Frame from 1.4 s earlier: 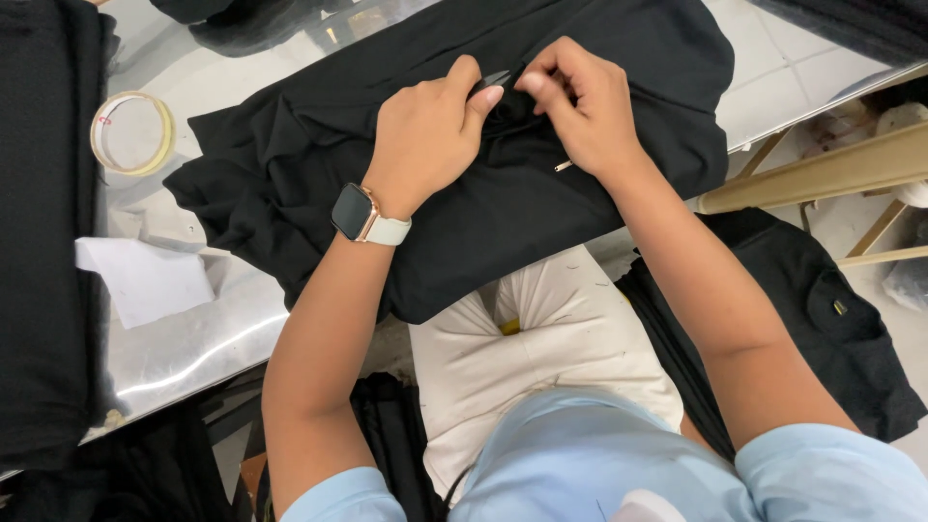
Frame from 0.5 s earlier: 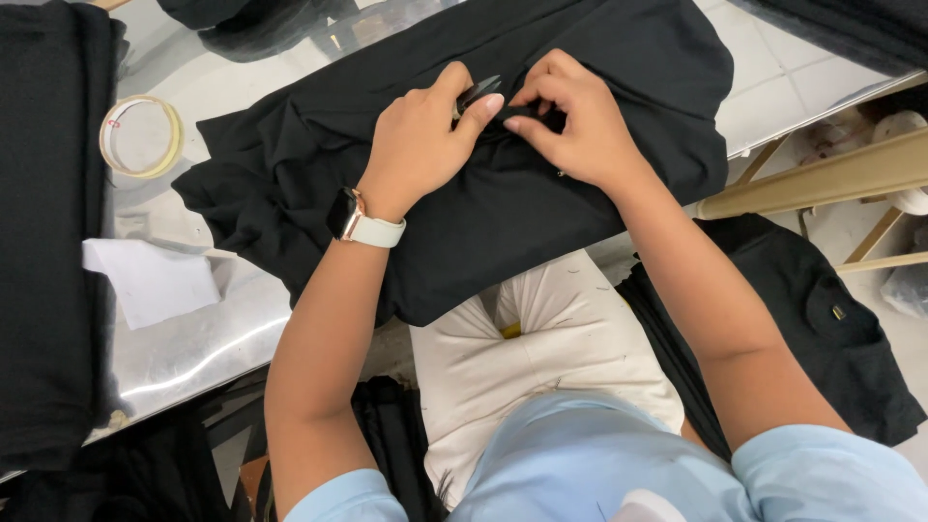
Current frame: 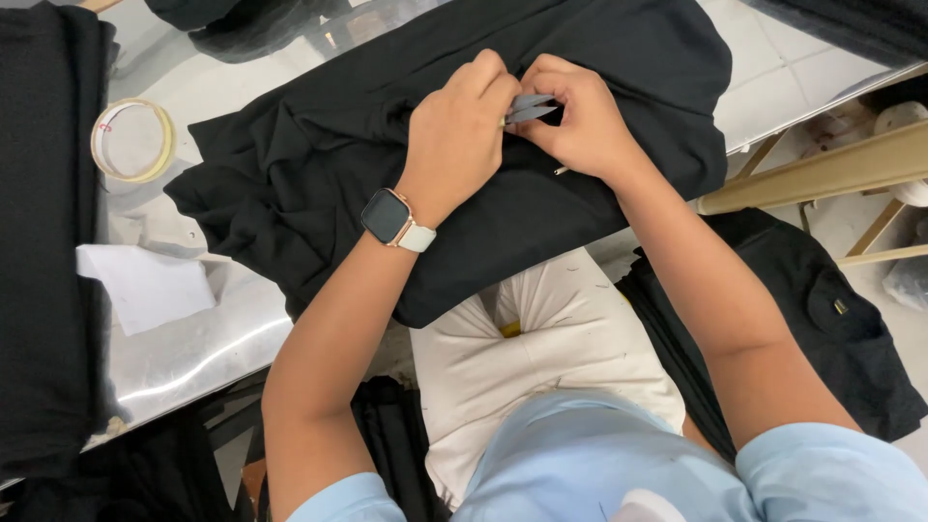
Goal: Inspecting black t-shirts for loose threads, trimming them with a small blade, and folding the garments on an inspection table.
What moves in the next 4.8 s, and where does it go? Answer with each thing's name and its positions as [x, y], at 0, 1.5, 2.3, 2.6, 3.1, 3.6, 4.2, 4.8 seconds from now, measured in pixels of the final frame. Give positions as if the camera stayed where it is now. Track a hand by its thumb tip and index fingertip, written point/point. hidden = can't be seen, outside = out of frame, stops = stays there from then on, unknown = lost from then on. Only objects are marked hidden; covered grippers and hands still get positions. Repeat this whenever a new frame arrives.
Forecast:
small thread snips: [522, 110] [499, 87] [478, 86] [478, 106] [480, 109] [495, 111] [478, 103] [465, 100]
left hand: [488, 103]/[502, 106] [503, 98]/[491, 98] [493, 99]/[468, 84] [485, 114]/[483, 100] [488, 115]/[487, 107] [497, 115]/[488, 101] [485, 117]/[471, 107] [498, 112]/[487, 109]
right hand: [509, 121]/[527, 121] [497, 124]/[517, 118] [508, 126]/[508, 119] [506, 128]/[511, 125] [506, 131]/[512, 127] [506, 134]/[516, 131] [510, 122]/[542, 103] [510, 122]/[526, 118]

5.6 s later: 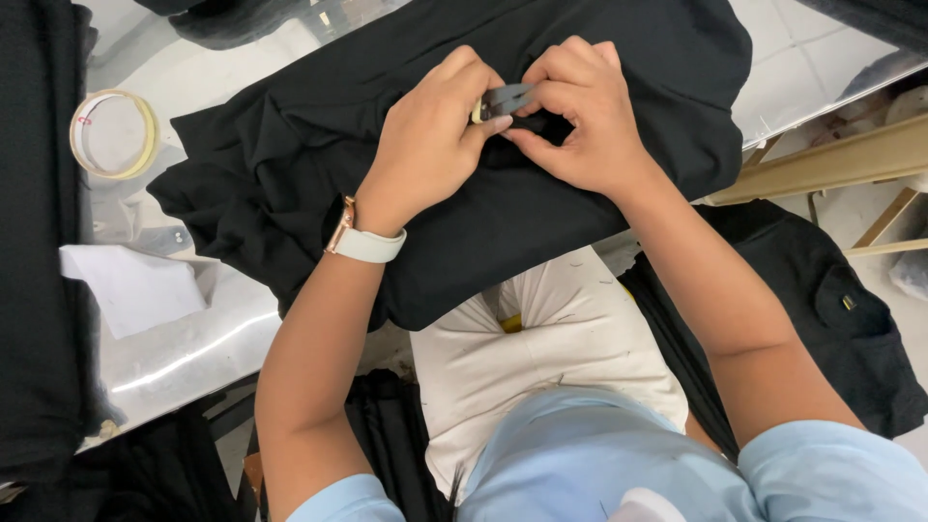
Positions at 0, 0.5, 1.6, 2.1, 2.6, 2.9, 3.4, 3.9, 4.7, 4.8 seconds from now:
black t-shirt: [500, 183] [500, 182] [473, 166] [451, 189] [447, 161] [444, 164] stops
small thread snips: [496, 104] [466, 111] [347, 53] [341, 115] [343, 97] [311, 127] [302, 133] [346, 146] [326, 147] [325, 147]
left hand: [502, 117]/[492, 111] [472, 131]/[468, 105] [381, 110]/[333, 53] [349, 122]/[334, 114] [360, 116]/[332, 100] [333, 112]/[316, 98] [320, 115]/[318, 105] [375, 132]/[333, 114] [358, 131]/[332, 119] [356, 127]/[325, 117]
right hand: [501, 124]/[526, 122] [498, 131]/[519, 120] [551, 78]/[569, 89] [436, 160]/[456, 79] [389, 35]/[418, 62] outside/[446, 37] outside/[457, 45] [404, 150]/[402, 141] [415, 156]/[424, 147] [407, 150]/[409, 136]

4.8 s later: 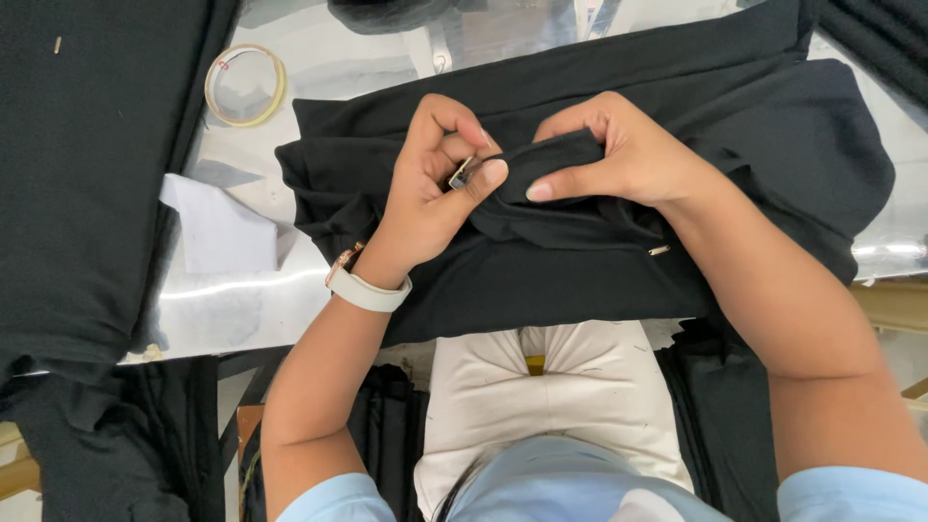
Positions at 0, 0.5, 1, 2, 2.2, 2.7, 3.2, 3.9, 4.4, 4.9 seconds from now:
small thread snips: [464, 171] [454, 143] [457, 141] [454, 144] [463, 152] [477, 163] [475, 164] [482, 164] [471, 153] [453, 129]
left hand: [501, 162]/[474, 144] [484, 132]/[452, 133] [484, 130]/[453, 133] [483, 134]/[453, 130] [489, 137]/[453, 133] [500, 144]/[457, 138] [500, 143]/[457, 139] [504, 143]/[460, 139] [493, 131]/[459, 136] [486, 123]/[459, 121]
right hand: [528, 190]/[534, 177] [505, 149]/[506, 155] [508, 145]/[514, 155] [543, 119]/[538, 111] [522, 146]/[523, 152] [514, 150]/[514, 158] [512, 147]/[514, 154] [507, 149]/[508, 153] [531, 145]/[537, 156] [510, 141]/[486, 106]

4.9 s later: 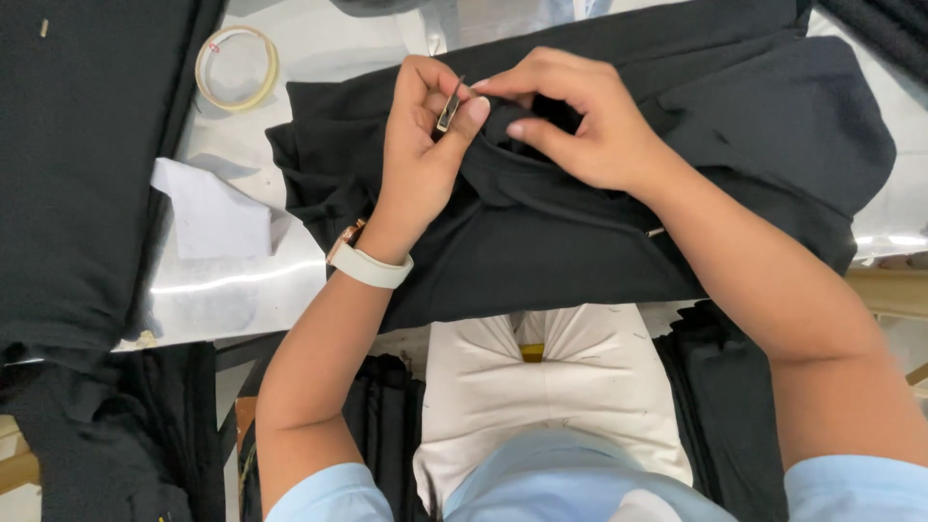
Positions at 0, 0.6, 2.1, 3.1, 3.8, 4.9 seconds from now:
black t-shirt: [558, 203] [560, 203] [565, 204] [563, 201] [563, 204] [639, 267]
small thread snips: [450, 110] [456, 112] [490, 149] [462, 117] [433, 89] [350, 167]
left hand: [483, 103]/[456, 102] [475, 119]/[444, 102] [457, 126]/[496, 116] [484, 126]/[465, 99] [462, 98]/[447, 99] [343, 142]/[337, 174]
right hand: [507, 123]/[484, 88] [516, 141]/[510, 119] [511, 122]/[505, 128] [520, 124]/[506, 121] [601, 38]/[572, 46] outside

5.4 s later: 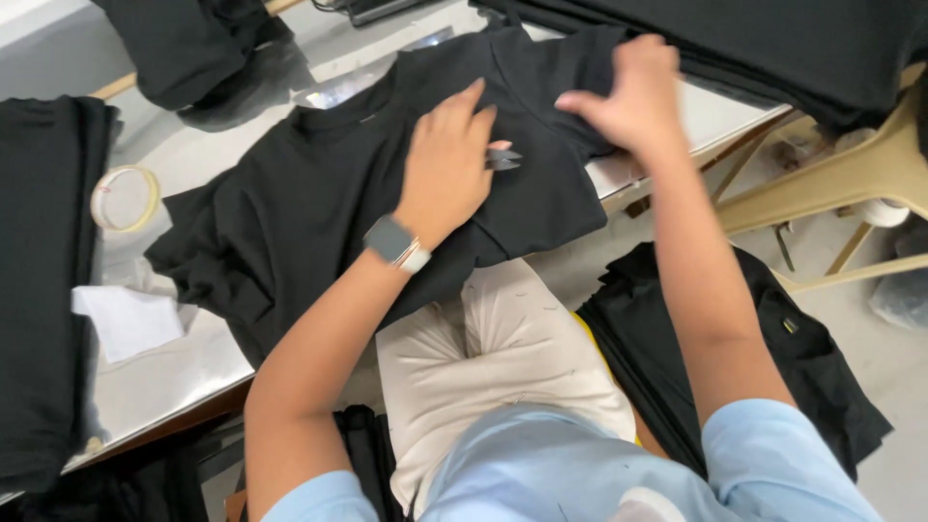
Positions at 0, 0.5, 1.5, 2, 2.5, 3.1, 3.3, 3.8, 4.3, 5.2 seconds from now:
black t-shirt: [392, 188] [429, 205] [374, 236] [360, 233] [360, 230] [370, 217] [388, 225] [364, 229] [373, 221] [366, 225]
small thread snips: [499, 160] [398, 145] [265, 280] [298, 289] [287, 244] [281, 174] [351, 176] [314, 196] [288, 179] [278, 164]
left hand: [497, 145]/[490, 115] [398, 133]/[415, 134] [273, 265]/[272, 292] [325, 270]/[305, 298] [289, 242]/[282, 251] [299, 174]/[278, 172] [390, 191]/[361, 179] [341, 180]/[310, 189] [314, 171]/[294, 167] [305, 168]/[281, 161]
right hand: [558, 101]/[617, 81] [547, 92]/[524, 74] [425, 200]/[405, 187] [395, 245]/[377, 219] [353, 220]/[310, 211] [402, 164]/[413, 176] [410, 143]/[429, 164] [397, 204]/[405, 163] [455, 136]/[454, 118] [446, 155]/[436, 124]

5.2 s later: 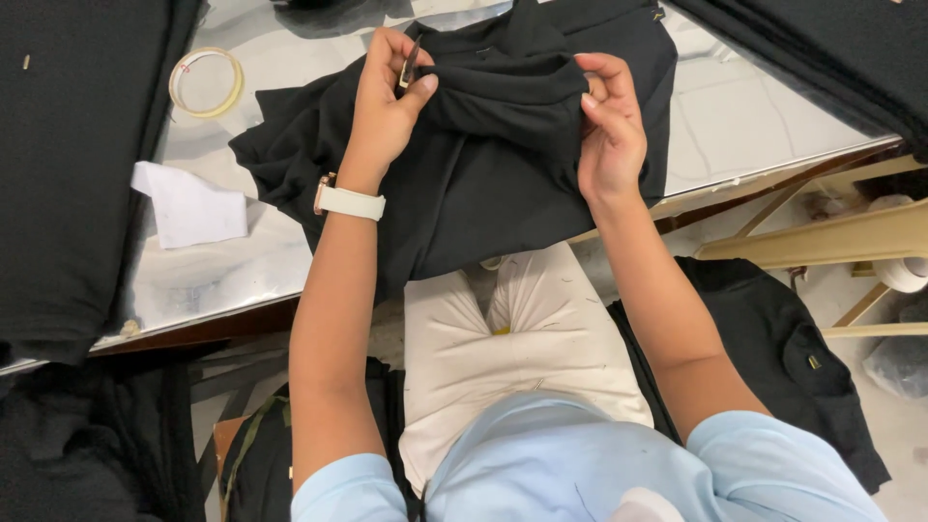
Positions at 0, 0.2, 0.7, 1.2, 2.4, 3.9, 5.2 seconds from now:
black t-shirt: [486, 152] [491, 153] [482, 155] [487, 147] [486, 159] [507, 200] [489, 174]
small thread snips: [407, 68] [405, 69] [437, 110] [425, 98] [216, 168] hidden [375, 242]
left hand: [430, 80]/[414, 64] [431, 80]/[415, 66] [476, 119]/[460, 121] [460, 100]/[445, 109] [230, 160]/[217, 160] unknown
right hand: [585, 98]/[582, 64] [582, 96]/[578, 59] [536, 109]/[549, 101] [571, 89]/[581, 62] [583, 138]/[587, 110] [545, 194]/[530, 198] [494, 196]/[483, 198]

